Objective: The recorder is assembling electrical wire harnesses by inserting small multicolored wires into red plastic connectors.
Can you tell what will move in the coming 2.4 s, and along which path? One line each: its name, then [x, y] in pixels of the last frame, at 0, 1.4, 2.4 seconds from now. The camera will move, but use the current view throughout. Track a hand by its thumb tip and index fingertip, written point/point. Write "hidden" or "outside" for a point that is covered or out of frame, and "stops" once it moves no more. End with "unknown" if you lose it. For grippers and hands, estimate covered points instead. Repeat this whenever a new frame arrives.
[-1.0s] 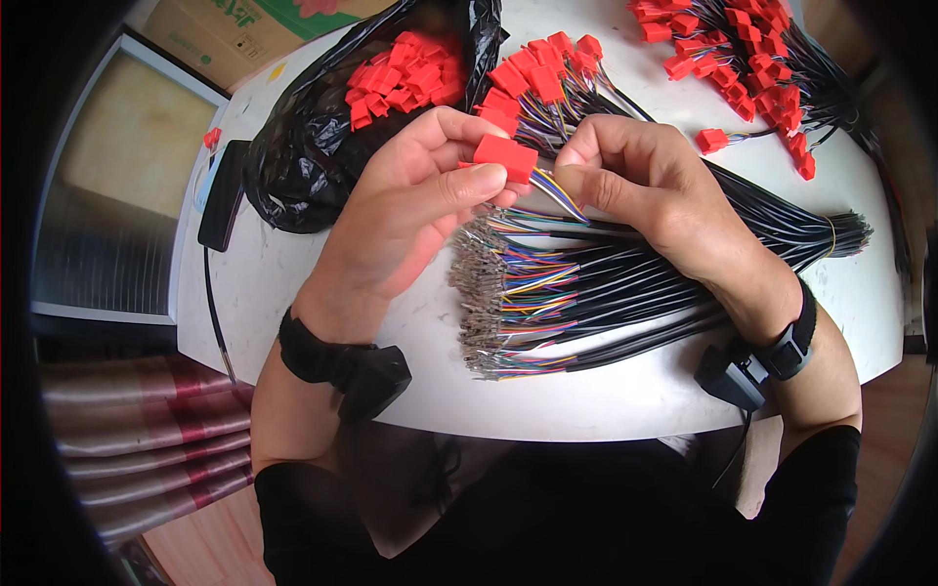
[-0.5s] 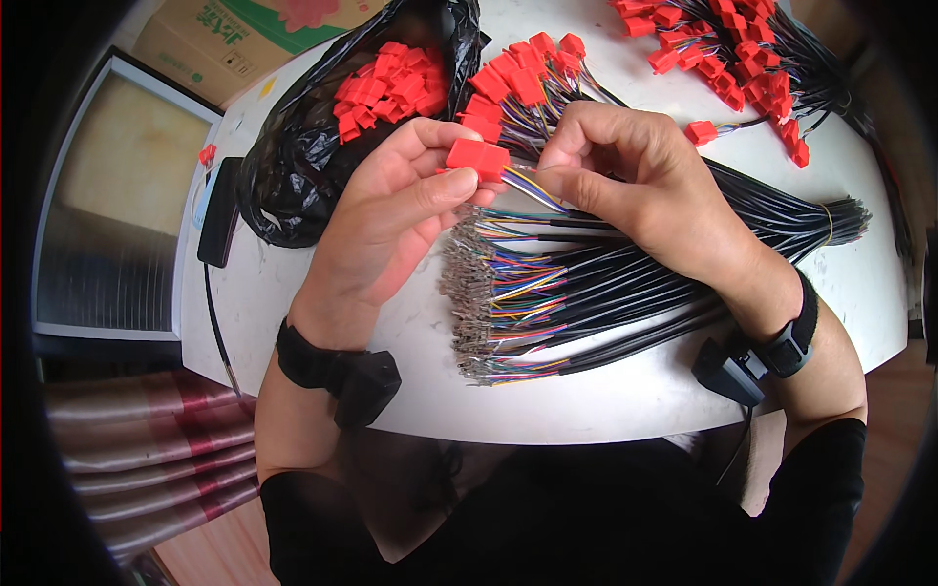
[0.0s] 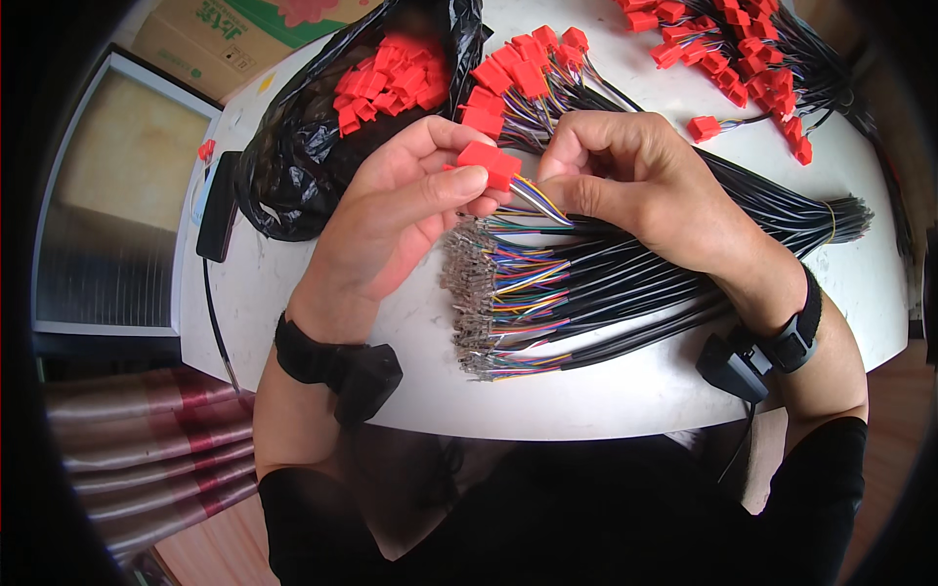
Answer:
red connector with multicolored wires: [490, 166] [495, 160] [509, 131]
left hand: [473, 166]/[485, 138] [489, 164]/[493, 141] [480, 178]/[483, 177]
right hand: [551, 192]/[559, 199] [541, 185]/[541, 189] [547, 165]/[552, 177]

